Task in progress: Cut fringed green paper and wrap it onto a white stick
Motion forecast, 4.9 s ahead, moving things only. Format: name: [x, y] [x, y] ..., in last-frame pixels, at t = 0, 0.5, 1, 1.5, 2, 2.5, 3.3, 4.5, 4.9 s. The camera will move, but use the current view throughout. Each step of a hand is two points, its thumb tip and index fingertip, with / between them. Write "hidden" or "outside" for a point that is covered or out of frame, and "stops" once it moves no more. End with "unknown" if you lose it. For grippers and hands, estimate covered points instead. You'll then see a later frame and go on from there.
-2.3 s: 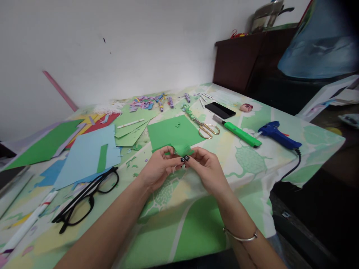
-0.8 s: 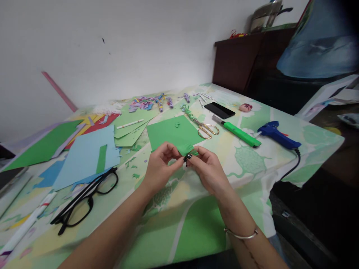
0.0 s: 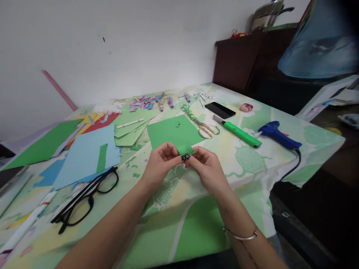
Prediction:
fringed green paper strip: [187, 151] [186, 150] [187, 150] [187, 150] [183, 147] [183, 147] [186, 151] [191, 158] [186, 158]
left hand: [187, 157]/[178, 156] [187, 160]/[182, 157] [185, 159]/[182, 158] [187, 159]/[183, 157] [184, 158]/[183, 156] [185, 159]/[184, 159] [187, 158]/[182, 156] [188, 164]/[184, 153] [183, 169]/[182, 156]
right hand: [185, 156]/[187, 157] [188, 154]/[189, 156] [185, 156]/[189, 157] [185, 157]/[190, 158] [186, 155]/[191, 159] [187, 156]/[193, 161] [186, 157]/[189, 157] [202, 149]/[200, 138] [184, 164]/[183, 160]

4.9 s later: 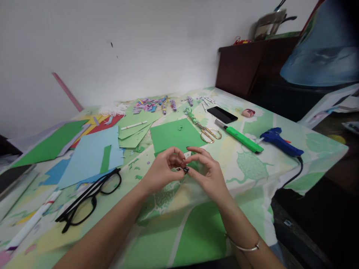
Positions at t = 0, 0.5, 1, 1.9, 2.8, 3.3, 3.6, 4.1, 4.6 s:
fringed green paper strip: [188, 162] [181, 143] [176, 148] [175, 149] [177, 143] [179, 142] stops
left hand: [185, 173]/[184, 160] [173, 151]/[166, 143] [170, 148]/[159, 142] [166, 149]/[158, 146] [170, 144]/[169, 141] [168, 144]/[171, 144] stops
right hand: [186, 168]/[185, 164] [172, 152]/[176, 149] [173, 149]/[175, 147] [173, 148]/[173, 149] [174, 145]/[173, 145] [175, 144]/[173, 145] [176, 144]/[174, 144] [176, 143]/[174, 144] [174, 143]/[169, 145]

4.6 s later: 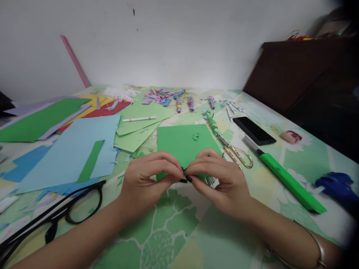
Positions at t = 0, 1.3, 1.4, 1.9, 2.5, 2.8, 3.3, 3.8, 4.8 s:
fringed green paper strip: [202, 178] [198, 173] [198, 173] [199, 176] [199, 176] [199, 177] [193, 178] [195, 177] [187, 176]
left hand: [180, 173]/[187, 183] [181, 171]/[182, 174] [180, 171]/[181, 174] [179, 174]/[181, 177] [179, 174]/[184, 176] [178, 175]/[182, 177] [180, 171]/[179, 172] [181, 172]/[183, 169] [185, 171]/[190, 173]
right hand: [191, 175]/[184, 179] [193, 173]/[189, 175] [193, 172]/[189, 176] [191, 172]/[190, 176] [193, 171]/[191, 176] [192, 171]/[191, 178] [188, 171]/[186, 177] [189, 168]/[188, 176] [190, 172]/[189, 173]

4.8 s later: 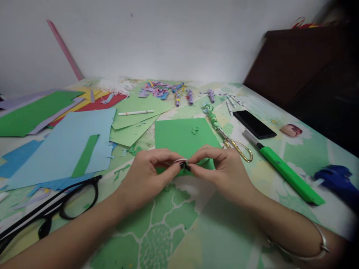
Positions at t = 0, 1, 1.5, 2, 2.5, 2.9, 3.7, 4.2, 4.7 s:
fringed green paper strip: [186, 170] [187, 171] [188, 174] [189, 175] [189, 179] [188, 181] [187, 181] [187, 177] [188, 173]
thin white stick: [179, 161] [178, 163] [178, 163] [179, 166] [178, 171] [176, 172] [176, 171] [177, 169] [180, 169]
left hand: [184, 165]/[189, 167] [181, 165]/[185, 167] [182, 167]/[184, 171] [181, 167]/[184, 167] [178, 173]/[184, 171] [177, 175]/[184, 175] [180, 175]/[184, 174] [178, 173]/[185, 172] [178, 168]/[184, 170]
right hand: [189, 166]/[188, 167] [190, 166]/[189, 167] [192, 167]/[189, 169] [191, 167]/[188, 168] [192, 172]/[187, 173] [192, 175]/[187, 176] [192, 175]/[189, 175] [192, 173]/[189, 171] [193, 168]/[190, 166]

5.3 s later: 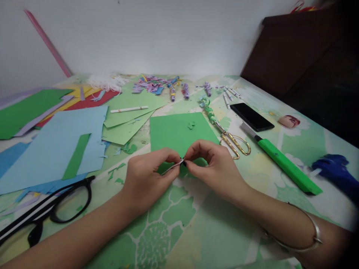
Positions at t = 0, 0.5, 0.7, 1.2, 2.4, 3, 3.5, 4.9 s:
fringed green paper strip: [184, 169] [184, 166] [181, 168] [166, 176] [178, 166] [172, 171] [173, 172] [178, 167]
thin white stick: [175, 165] [172, 155] [173, 153] [174, 153] [171, 155] stops
left hand: [174, 163]/[180, 165] [177, 156]/[170, 155] [178, 156]/[167, 153] [179, 156]/[166, 156] [180, 157]/[174, 153] [181, 156]/[168, 150] [181, 156]/[168, 152] [180, 157]/[170, 153]
right hand: [189, 163]/[186, 161] [185, 158]/[185, 153] [183, 160]/[186, 155] [181, 161]/[186, 156] [186, 160]/[180, 158] [187, 159]/[180, 159] [187, 157]/[182, 158] [186, 158]/[184, 159]

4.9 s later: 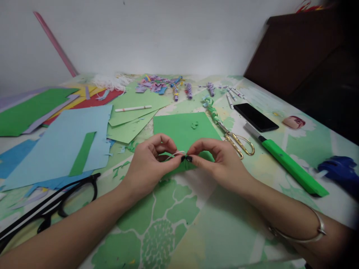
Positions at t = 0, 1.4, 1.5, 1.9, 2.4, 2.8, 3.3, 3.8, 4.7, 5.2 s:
left hand: [185, 156]/[175, 152] [184, 157]/[183, 154] [183, 158]/[184, 154] [183, 156]/[188, 156] [182, 155]/[183, 158] [181, 155]/[184, 158] [182, 156]/[185, 159] [183, 159]/[193, 162] [182, 154]/[184, 156] [183, 153]/[184, 155]
right hand: [191, 157]/[188, 158] [191, 160]/[187, 160] [192, 160]/[188, 160] [190, 160]/[187, 161] [190, 162]/[186, 163] [192, 160]/[186, 161] [193, 160]/[187, 165] [192, 167]/[188, 170] [188, 159]/[186, 162] [191, 157]/[186, 159]

